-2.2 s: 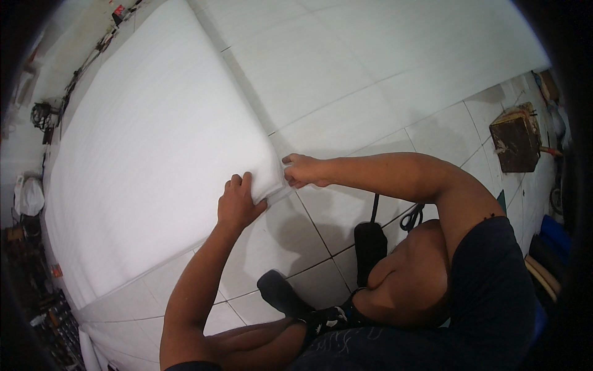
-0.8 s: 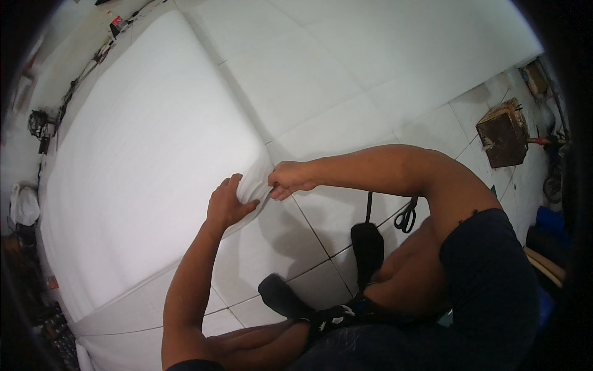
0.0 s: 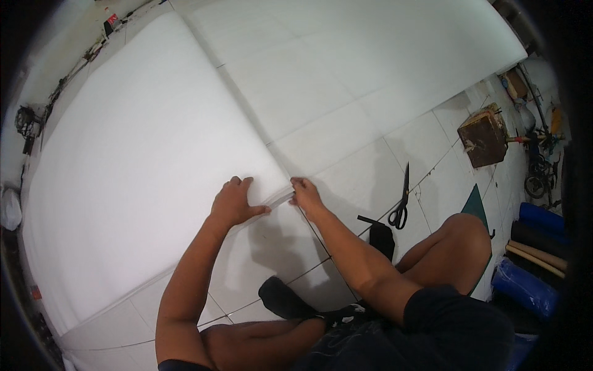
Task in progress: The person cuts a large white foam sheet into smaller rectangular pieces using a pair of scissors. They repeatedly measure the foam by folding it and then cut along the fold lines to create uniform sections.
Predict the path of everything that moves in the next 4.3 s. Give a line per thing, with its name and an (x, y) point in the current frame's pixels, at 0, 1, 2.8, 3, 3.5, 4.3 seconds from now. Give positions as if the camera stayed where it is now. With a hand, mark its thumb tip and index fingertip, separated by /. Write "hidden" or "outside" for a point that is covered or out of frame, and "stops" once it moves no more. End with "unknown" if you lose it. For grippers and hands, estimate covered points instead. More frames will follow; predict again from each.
left hand: (264, 209)/(248, 180) (252, 195)/(242, 190) (251, 195)/(242, 190) (252, 195)/(244, 190) (256, 202)/(244, 190) (256, 201)/(243, 187)
right hand: (291, 180)/(289, 181) (268, 178)/(273, 174) (279, 189)/(284, 177) (285, 194)/(285, 179) (272, 180)/(279, 173) (271, 187)/(277, 183)

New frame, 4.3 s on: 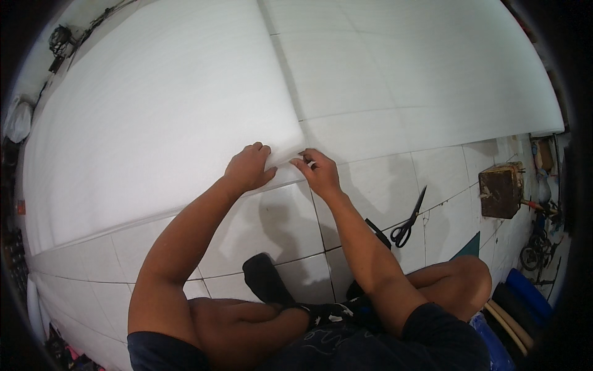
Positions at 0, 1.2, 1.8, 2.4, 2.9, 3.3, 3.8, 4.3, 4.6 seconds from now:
right hand: (293, 162)/(301, 161) (302, 172)/(305, 166) (300, 174)/(310, 162) (297, 164)/(306, 160) (300, 180)/(300, 168) (300, 167)/(302, 165) (294, 170)/(304, 157) (303, 179)/(307, 171) (298, 167)/(303, 166)

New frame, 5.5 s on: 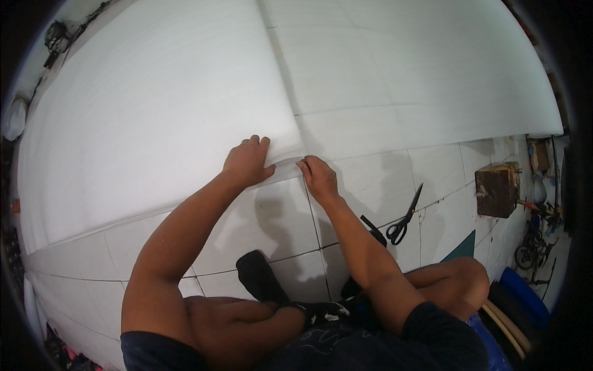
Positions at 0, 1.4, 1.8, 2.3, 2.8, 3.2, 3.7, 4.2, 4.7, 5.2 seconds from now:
stack of white foam sheets: (151, 106) (151, 103) (151, 106) (153, 107) (153, 107) (152, 102) (159, 96) (142, 110) (145, 122) (141, 130)
left hand: (270, 169)/(261, 149) (274, 174)/(264, 149) (272, 172)/(262, 151) (275, 175)/(264, 148) (274, 172)/(265, 146) (274, 177)/(266, 147) (144, 167)/(137, 173) (157, 194)/(166, 205) (155, 193)/(164, 199) (156, 197)/(166, 198)
right hand: (298, 166)/(304, 164) (292, 168)/(298, 161) (296, 178)/(298, 168) (292, 165)/(299, 163) (294, 177)/(300, 167) (294, 169)/(294, 166) (293, 147)/(297, 157) (290, 154)/(306, 151) (291, 149)/(307, 151) (292, 148)/(308, 153)

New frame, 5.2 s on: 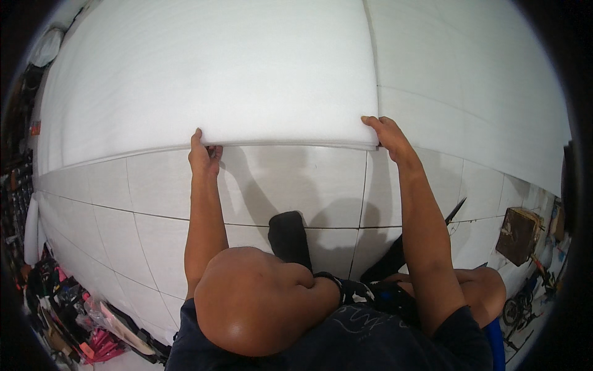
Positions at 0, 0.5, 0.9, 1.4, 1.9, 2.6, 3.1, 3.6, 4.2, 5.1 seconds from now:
stack of white foam sheets: (199, 54) (179, 55) (170, 54) (172, 45) (169, 50) (205, 37) (189, 45) (164, 53) (170, 50) (170, 50)
long white foam sheet from roll: (477, 88) (477, 88) (477, 88) (477, 88) (477, 88) (477, 88) (477, 88) (477, 88) (477, 88) (501, 53)
left hand: (198, 129)/(207, 133) (201, 127)/(213, 136) (215, 122)/(218, 140) (219, 118)/(225, 133) (212, 128)/(219, 133) (203, 134)/(214, 127) (205, 133)/(216, 124) (216, 127)/(222, 137) (207, 123)/(173, 130) (258, 132)/(239, 101)
right hand: (364, 117)/(373, 126) (365, 119)/(375, 122) (350, 118)/(367, 121) (356, 117)/(372, 117) (351, 119)/(372, 111) (349, 113)/(364, 112) (341, 156)/(344, 120) (346, 155)/(347, 125) (378, 141)/(378, 104) (439, 86)/(443, 88)

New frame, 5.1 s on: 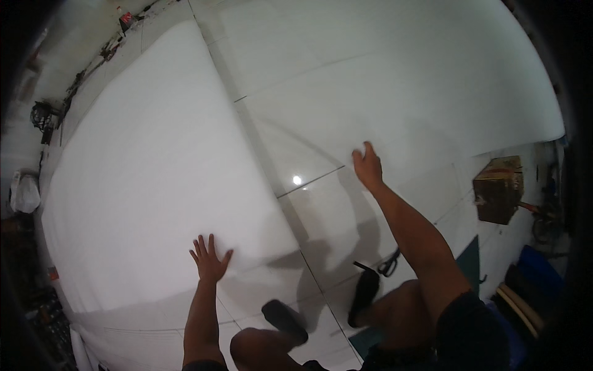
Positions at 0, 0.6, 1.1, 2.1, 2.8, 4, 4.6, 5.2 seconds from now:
long white foam sheet from roll: (408, 79) hidden hidden hidden hidden hidden hidden (19, 262)
left hand: (230, 253)/(209, 236) outside/(321, 353) unknown

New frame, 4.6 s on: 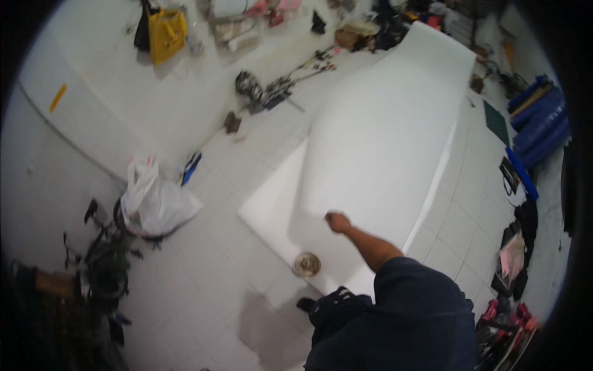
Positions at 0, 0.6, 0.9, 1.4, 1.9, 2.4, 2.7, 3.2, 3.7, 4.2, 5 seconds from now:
long white foam sheet from roll: (389, 139) (352, 163) (356, 174) (341, 221) (341, 208) (331, 220) (329, 221) (331, 229) (327, 225) (343, 234) (351, 239)
round orange can weight: (307, 265) (307, 265) (307, 265) (307, 265) (307, 265) (309, 264) (308, 267) (291, 289) stops
left hand: outside (217, 298)/(215, 293) (233, 288)/(233, 285) (271, 226)/(280, 228) (275, 233)/(273, 233) (281, 241)/(279, 243) (281, 240)/(279, 242) (281, 242)/(279, 243) stops
right hand: (327, 217)/(329, 216) (310, 286)/(310, 283) (328, 285)/(329, 281) (330, 279)/(331, 275) (333, 275)/(336, 274) (305, 268)/(316, 263) (306, 263)/(313, 264) (290, 288)/(295, 290) (286, 286)/(294, 287) (338, 302)/(341, 306) (364, 311)/(371, 319)

